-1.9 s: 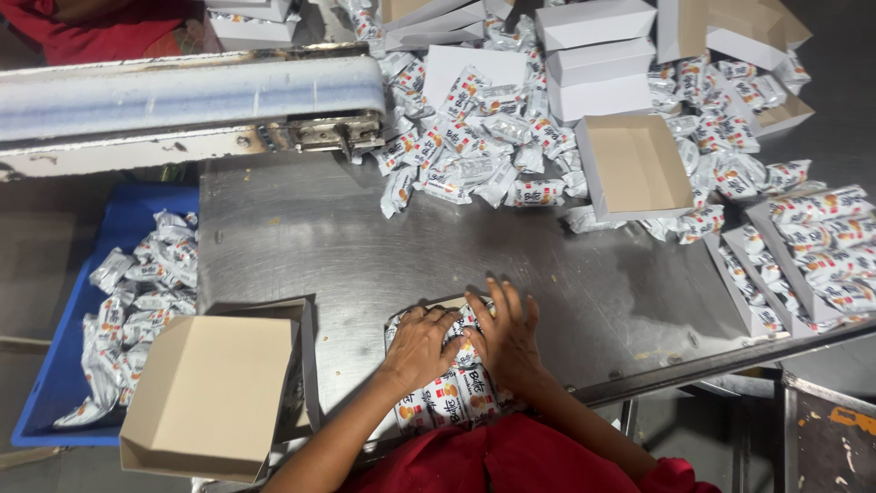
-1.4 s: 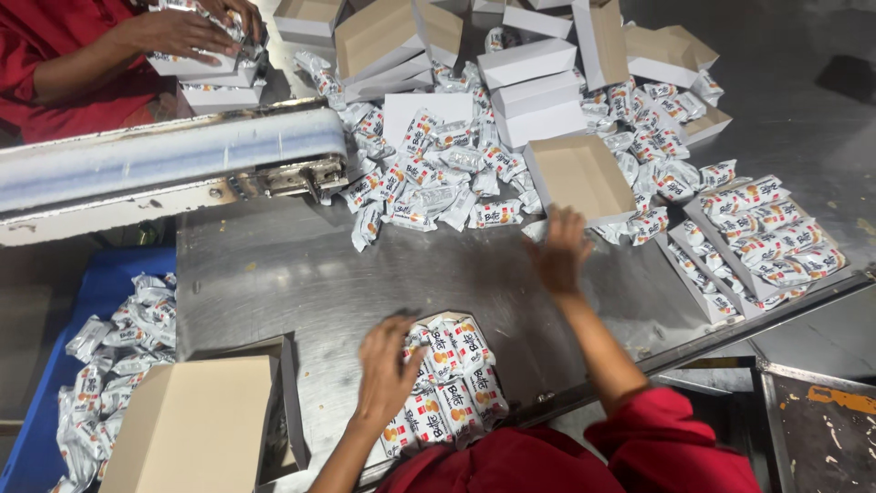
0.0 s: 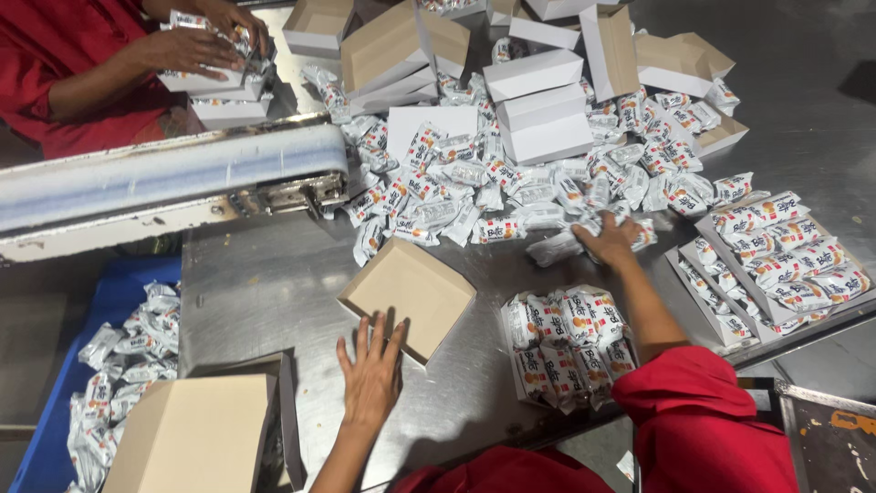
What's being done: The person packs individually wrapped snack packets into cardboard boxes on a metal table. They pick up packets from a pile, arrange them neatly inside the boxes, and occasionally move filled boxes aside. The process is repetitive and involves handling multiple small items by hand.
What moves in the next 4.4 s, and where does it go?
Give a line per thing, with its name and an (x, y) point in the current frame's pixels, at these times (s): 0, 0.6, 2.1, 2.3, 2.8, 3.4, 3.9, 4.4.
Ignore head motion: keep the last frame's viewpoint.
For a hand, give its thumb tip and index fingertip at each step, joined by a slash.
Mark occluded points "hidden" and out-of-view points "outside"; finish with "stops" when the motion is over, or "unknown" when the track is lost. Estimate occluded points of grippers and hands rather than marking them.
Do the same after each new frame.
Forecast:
cardboard snack box: (408, 299) (429, 379) (390, 425) stops
white snack packet: hidden hidden (380, 321) (380, 404) (372, 428) (381, 438) (362, 429) (360, 435)
pair of white snack packets: hidden hidden (421, 392) (434, 386) (422, 411) (422, 427) (418, 418) (413, 427)
white snack packet: hidden hidden (468, 284) (468, 284) (468, 284) (468, 284) (468, 316) (455, 395)
left hand: (394, 357)/(398, 321) (458, 406)/(461, 390) (402, 317)/(380, 289) (397, 404)/(381, 362) (413, 424)/(401, 379) (434, 435)/(407, 392) (450, 445)/(434, 380) (441, 450)/(429, 390)
right hand: (570, 227)/(603, 209) (468, 273)/(484, 240) (444, 431)/(429, 403) (435, 450)/(421, 419) (456, 396)/(442, 365) (462, 345)/(456, 328) (474, 325)/(480, 297) (465, 397)/(460, 368)

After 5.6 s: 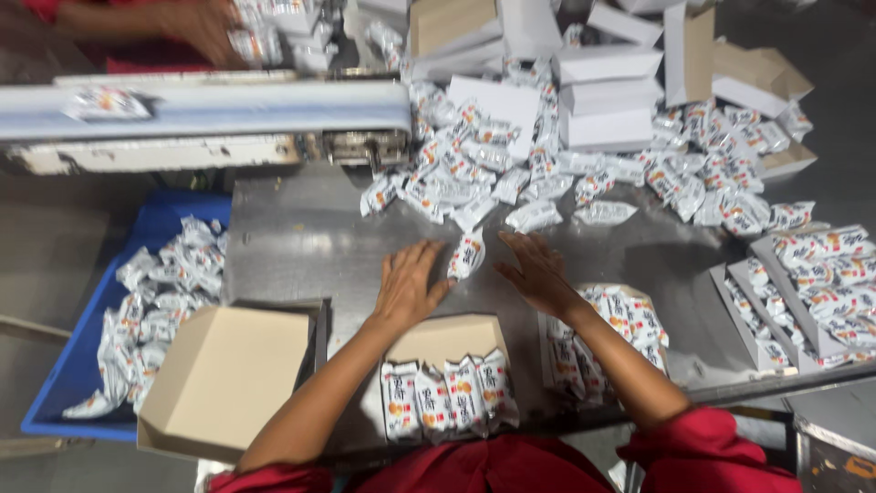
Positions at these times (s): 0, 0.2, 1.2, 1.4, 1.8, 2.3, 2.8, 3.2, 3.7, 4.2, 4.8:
white snack packet: hidden hidden (431, 252) (413, 284) (413, 345) (410, 351) (411, 354) (407, 356) (405, 349) (405, 349) hidden
white snack packet: hidden hidden (484, 233) (477, 273) (446, 335) (435, 350) (434, 351) (439, 347) (439, 347) hidden hidden
white snack packet: (467, 255) (467, 255) (467, 255) (467, 255) (467, 255) (467, 255) (467, 255) (483, 300) (487, 320) (492, 333) (480, 336)
white snack packet: hidden hidden hidden hidden hidden (426, 298) (426, 298) (426, 298) (441, 290) (456, 333) (456, 337)
left hand: (448, 286)/(438, 241) (442, 218)/(442, 182) (444, 264)/(421, 222) (435, 288)/(403, 251) (429, 348)/(402, 317) (419, 339)/(408, 324) (417, 328)/(408, 311) (416, 327)/(407, 319) (441, 305)/(448, 269) (464, 322)/(450, 311) (470, 334)/(456, 313)
right hand: (499, 272)/(503, 243) (465, 240)/(476, 207) (484, 245)/(493, 212) (490, 278)/(491, 243) (448, 341)/(465, 306) (438, 356)/(440, 324) (437, 353)/(442, 326) (501, 306)/(475, 280) (477, 331)/(493, 287) (482, 344)/(501, 314) (473, 346)/(483, 320)

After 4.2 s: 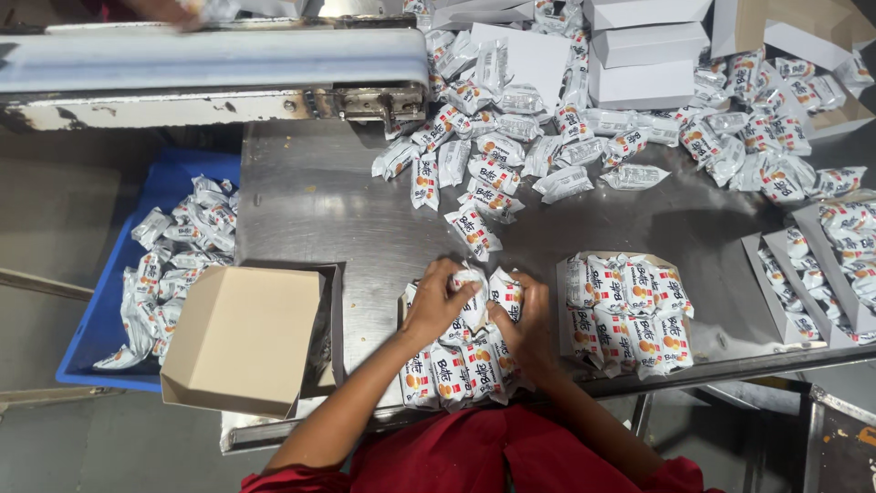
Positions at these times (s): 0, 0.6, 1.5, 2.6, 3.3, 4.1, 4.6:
cardboard snack box: (463, 342) (459, 342) (461, 332) (470, 317) (477, 316) (465, 318) (461, 306)
left hand: (476, 285)/(462, 273) (482, 296)/(468, 275) (470, 283)/(459, 264) (430, 289)/(425, 278) (424, 297)/(421, 288) (424, 292)/(421, 280) (404, 297)/(372, 280)
right hand: (494, 307)/(514, 277) (485, 308)/(495, 283) (492, 284)/(507, 248) (455, 307)/(467, 266) (424, 351)/(430, 340) (474, 314)/(480, 270) (503, 282)/(516, 263)

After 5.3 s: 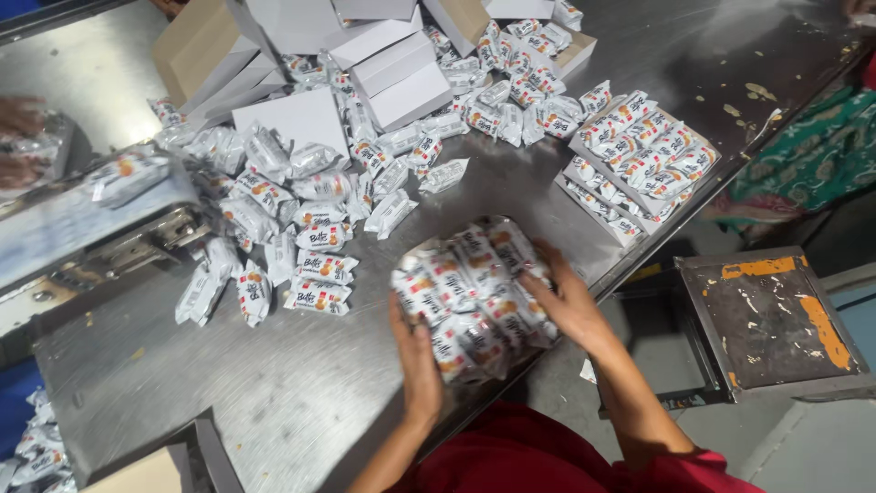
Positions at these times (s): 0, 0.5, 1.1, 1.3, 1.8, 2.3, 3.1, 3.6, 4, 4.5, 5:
cardboard snack box: (487, 308) (493, 305) (490, 292) (504, 267) (557, 245) stops
cardboard snack box: (472, 301) (490, 289) (490, 279) (506, 254) (568, 232) stops
cardboard snack box: (402, 89) (402, 89) (402, 89) (402, 89) (402, 89) (402, 89) (389, 200) (387, 393) (387, 393) (323, 443) (319, 449)
white snack packet: hidden hidden hidden hidden hidden (311, 305) (311, 305) (316, 306) (292, 316) (337, 410) (301, 466)
white snack packet: hidden hidden hidden hidden hidden hidden (351, 272) (345, 292) (391, 262) (375, 387) (326, 454)
left hand: (421, 328)/(394, 294) (454, 338)/(427, 323) (448, 309)/(441, 301) (456, 251)/(450, 247) (490, 245)/(464, 225) (397, 312)/(372, 282) (335, 322)/(321, 303) (296, 336)/(300, 300) (305, 335)/(268, 319) (356, 407)/(315, 385) (325, 456)/(292, 429)
right hand: (525, 280)/(536, 243) (552, 240)/(542, 222) (546, 223)/(535, 229) (581, 239)/(566, 237) (616, 247)/(651, 232) (399, 121)/(430, 109) (373, 231)/(378, 205) (340, 293)/(339, 265) (398, 278)/(399, 246) (398, 371)/(388, 346) (360, 426)/(335, 400)

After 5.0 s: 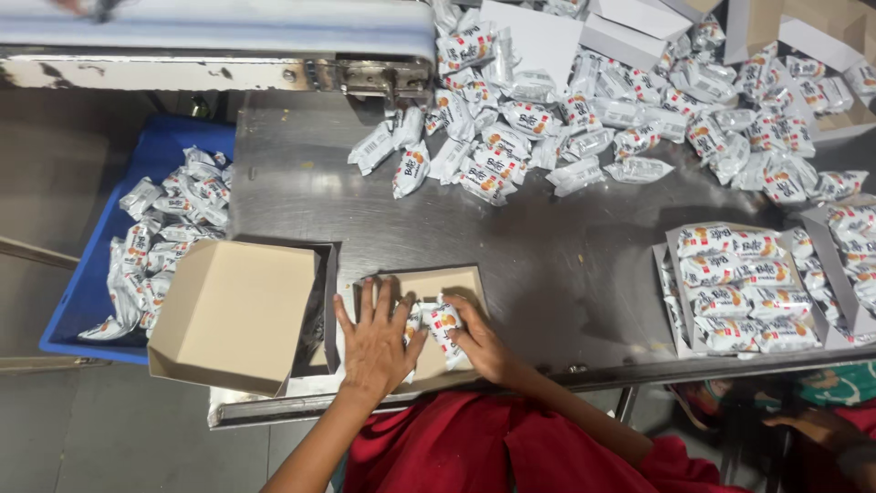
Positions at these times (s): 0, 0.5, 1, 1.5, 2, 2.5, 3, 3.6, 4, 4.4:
cardboard snack box: (422, 326) (472, 316) (468, 329) stops
white snack packet: (411, 329) (437, 333) (424, 355) stops
white snack packet: (445, 333) (462, 327) (456, 355) stops
white snack packet: hidden (483, 185) (483, 185) (489, 227) (498, 334) (487, 349) stops
white snack packet: hidden (500, 167) (500, 167) (543, 215) (538, 315) (509, 324) (516, 339) stops
white snack packet: hidden hidden hidden hidden hidden (435, 217) (435, 217) (412, 240) (431, 269) (427, 289)
white snack packet: hidden hidden hidden hidden (585, 176) (585, 176) (585, 176) (594, 211) (481, 273) (463, 292)
left hand: (422, 334)/(407, 297) (462, 344)/(434, 299) (461, 264)/(451, 227) (474, 219)/(491, 201) (476, 324)/(508, 305) (497, 359)/(502, 300) (478, 263)/(475, 224) (422, 249)/(401, 217) (446, 279)/(425, 243) (443, 298)/(416, 259)
right hand: (458, 331)/(450, 297) (471, 334)/(474, 311) (495, 211)/(500, 194) (539, 230)/(549, 211) (531, 319)/(541, 297) (497, 328)/(515, 309) (565, 214)/(582, 189) (575, 232)/(600, 199) (471, 289)/(492, 244) (452, 306)/(474, 262)

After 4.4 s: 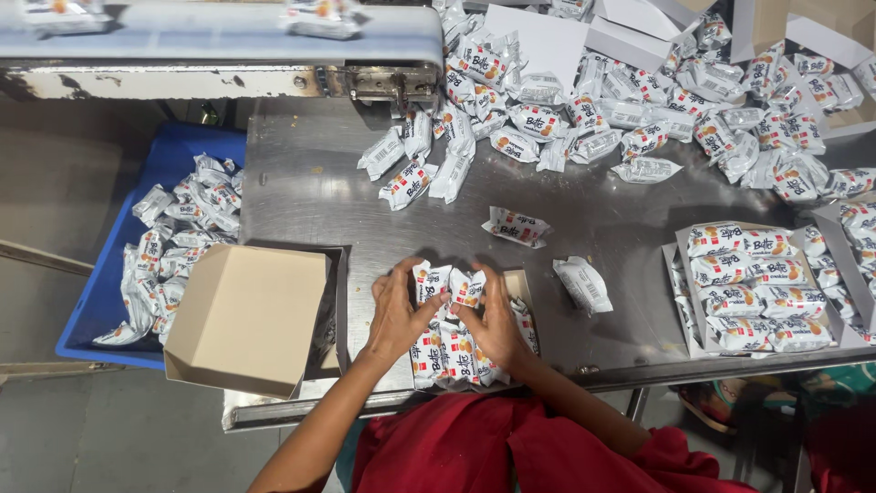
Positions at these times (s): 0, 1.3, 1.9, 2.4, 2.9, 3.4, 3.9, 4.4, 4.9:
white snack packet: (516, 227) (516, 227) (516, 227) (500, 261) (483, 283) (485, 294) hidden hidden hidden
white snack packet: hidden (540, 240) (523, 242) (523, 242) (523, 242) (526, 247) (502, 282) (504, 284) hidden
left hand: (446, 298)/(418, 260) (470, 316)/(458, 280) (471, 311)/(456, 272) (471, 314)/(456, 275) (459, 298)/(461, 275) (501, 312)/(481, 268) (486, 318)/(476, 273) stops
right hand: (454, 306)/(476, 262) (526, 245)/(530, 214) (480, 294)/(479, 253) (480, 266)/(512, 235) (469, 299)/(487, 281) (517, 247)/(528, 215) (488, 290)/(503, 262) (495, 292)/(506, 276) (484, 289)/(492, 251)

